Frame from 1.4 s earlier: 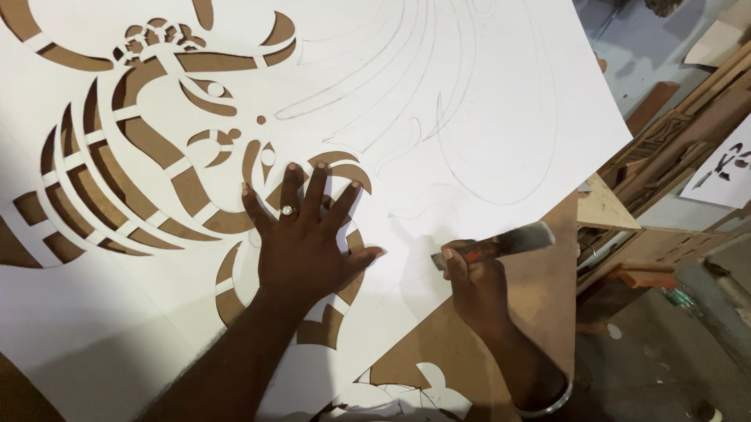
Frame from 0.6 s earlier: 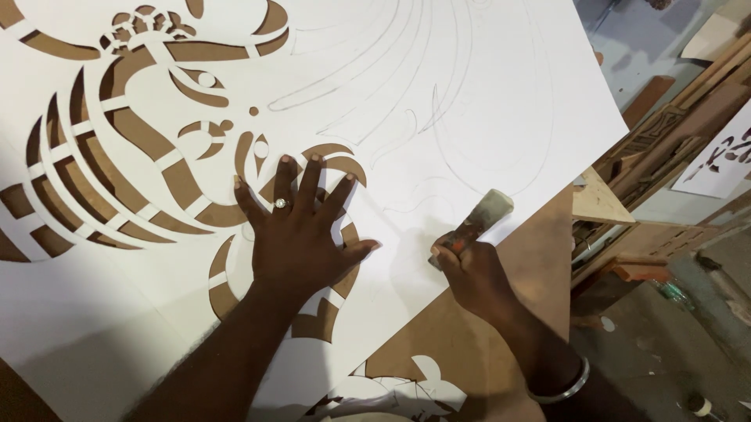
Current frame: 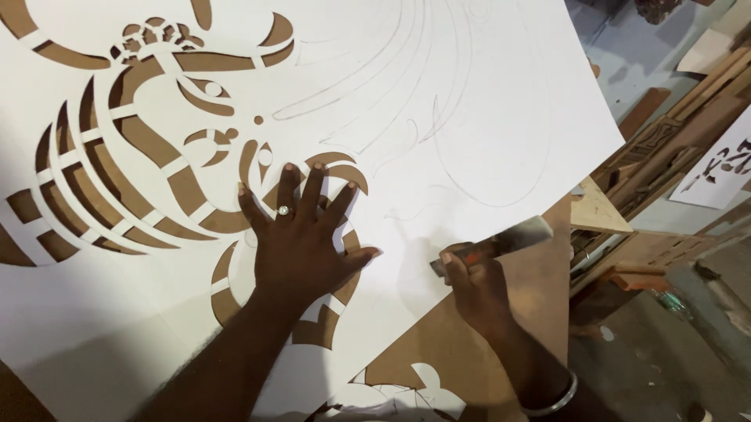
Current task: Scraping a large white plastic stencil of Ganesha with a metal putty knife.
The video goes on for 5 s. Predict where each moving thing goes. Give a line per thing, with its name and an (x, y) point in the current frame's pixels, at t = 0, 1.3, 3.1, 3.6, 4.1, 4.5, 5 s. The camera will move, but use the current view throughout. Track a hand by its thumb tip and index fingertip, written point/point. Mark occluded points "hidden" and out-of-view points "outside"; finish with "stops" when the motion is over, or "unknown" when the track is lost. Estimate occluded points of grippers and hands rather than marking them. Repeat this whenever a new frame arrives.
large white Ganesha stencil sheet: (297, 111) (307, 109) hidden (345, 27) (338, 26) (323, 44) (323, 44)
metal putty knife: (492, 246) (597, 231) hidden hidden (540, 340) (385, 174) (341, 126)
left hand: (375, 256)/(350, 188) (361, 245)/(342, 189) unknown
right hand: (446, 255)/(441, 262) (549, 224)/(538, 216) unknown

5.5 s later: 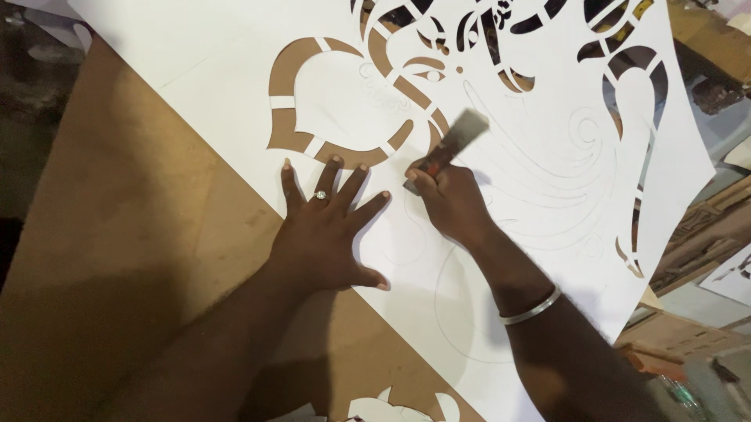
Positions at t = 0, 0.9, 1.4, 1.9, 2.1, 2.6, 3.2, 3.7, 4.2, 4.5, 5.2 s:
metal putty knife: (446, 151) (444, 137) (449, 143) (457, 151) (457, 153) (455, 157) (448, 162) (446, 166) (442, 173) (449, 171) (457, 137)
right hand: (413, 174)/(413, 179) (411, 168)/(419, 185) (413, 169)/(419, 190) (418, 172)/(416, 187) (419, 175)/(416, 189) (417, 182)/(416, 201) (412, 190)/(423, 209) (416, 199)/(427, 212) (419, 207)/(424, 212) (419, 209)/(423, 211) (418, 162)/(413, 168)

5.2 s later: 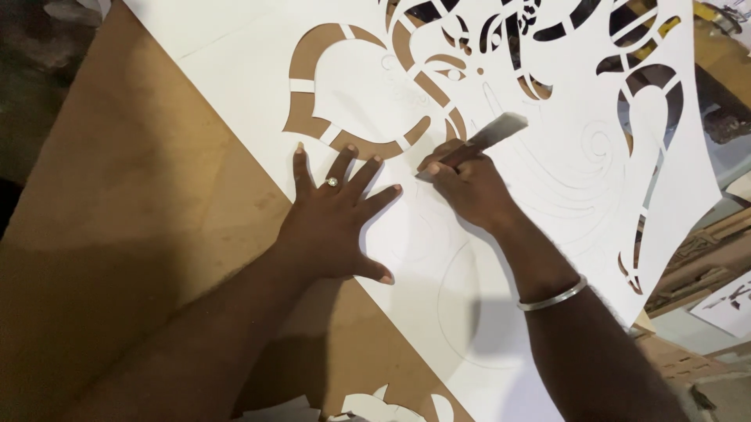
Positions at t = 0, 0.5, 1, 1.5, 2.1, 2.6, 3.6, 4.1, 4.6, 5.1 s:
metal putty knife: (472, 145) (462, 146) (453, 147) (446, 135) (448, 136) (458, 137) (468, 153) (469, 158) (463, 160) (459, 162)
right hand: (431, 165)/(424, 171) (425, 169)/(424, 174) (423, 172)/(423, 175) (419, 170)/(428, 175) (419, 172)/(429, 182) (424, 174)/(433, 186) (425, 179)/(431, 200) (425, 184)/(432, 204) (425, 189)/(430, 203) (427, 195)/(436, 207)

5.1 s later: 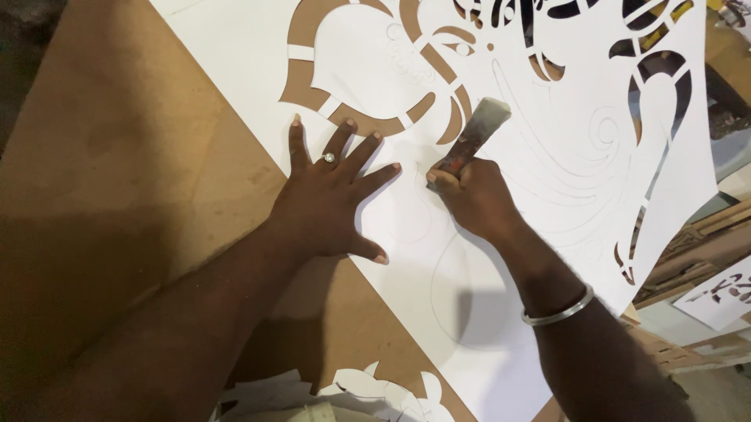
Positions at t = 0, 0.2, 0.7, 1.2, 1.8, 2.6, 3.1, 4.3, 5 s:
large white Ganesha stencil sheet: (502, 80) (502, 80) (502, 80) (502, 80) (502, 80) (502, 80) (502, 80) (501, 109) (492, 105)
metal putty knife: (468, 142) (467, 143) (464, 152) (477, 158) (481, 155) (519, 176) (518, 180) (503, 227) (437, 171)
small white cut-out piece: hidden hidden hidden hidden (425, 182) (416, 157) hidden hidden hidden
left hand: (377, 267)/(397, 164) (378, 266)/(396, 166) (377, 265)/(398, 166) (379, 264)/(401, 167) (404, 230)/(407, 161) (409, 156)/(412, 149) (410, 187)/(404, 189) (349, 260)/(327, 188) (345, 286)/(321, 183)
right hand: (432, 175)/(440, 187) (435, 177)/(439, 183) (437, 185)/(446, 190) (437, 190)/(440, 193) (431, 185)/(432, 192) (464, 178)/(452, 174) (464, 179)/(454, 174) (445, 218)/(444, 212) (384, 181)/(384, 186)

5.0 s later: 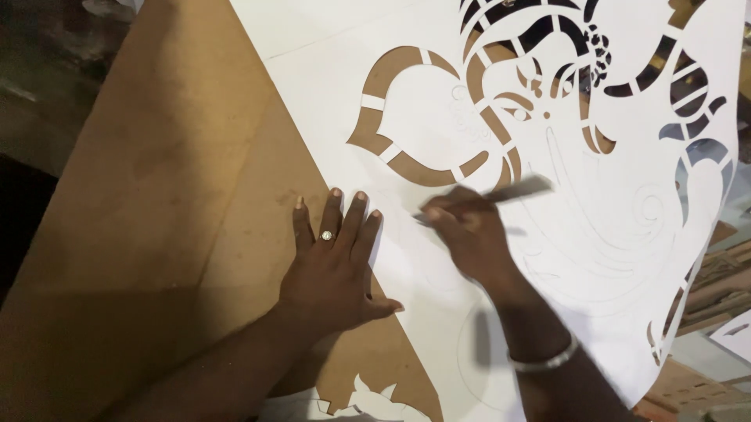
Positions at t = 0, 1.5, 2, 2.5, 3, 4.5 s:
metal putty knife: (483, 200) (417, 150) (411, 150) (404, 143) (414, 142) (442, 162)
right hand: (432, 209)/(429, 213) (383, 183)/(389, 185) (380, 183)/(389, 187) (379, 179)/(389, 185) (385, 179)/(402, 191) (402, 197)/(414, 211)

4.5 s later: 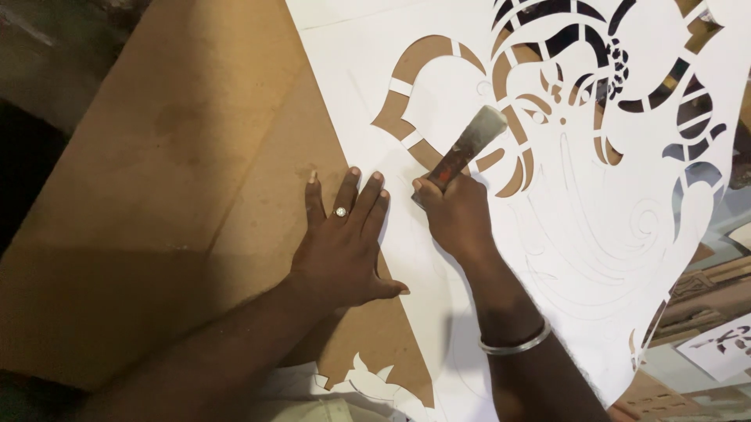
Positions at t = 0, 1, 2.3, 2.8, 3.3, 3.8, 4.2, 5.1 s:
metal putty knife: (461, 152) (471, 176) (467, 185) (464, 187) (459, 190) (479, 146) (444, 126) (420, 126)
right hand: (417, 183)/(426, 198) (422, 194)/(424, 202) (423, 206)/(424, 217) (422, 213)/(424, 222) (421, 219)/(428, 230) (434, 171)/(432, 174) (413, 159)/(415, 166) (406, 159)/(410, 154)

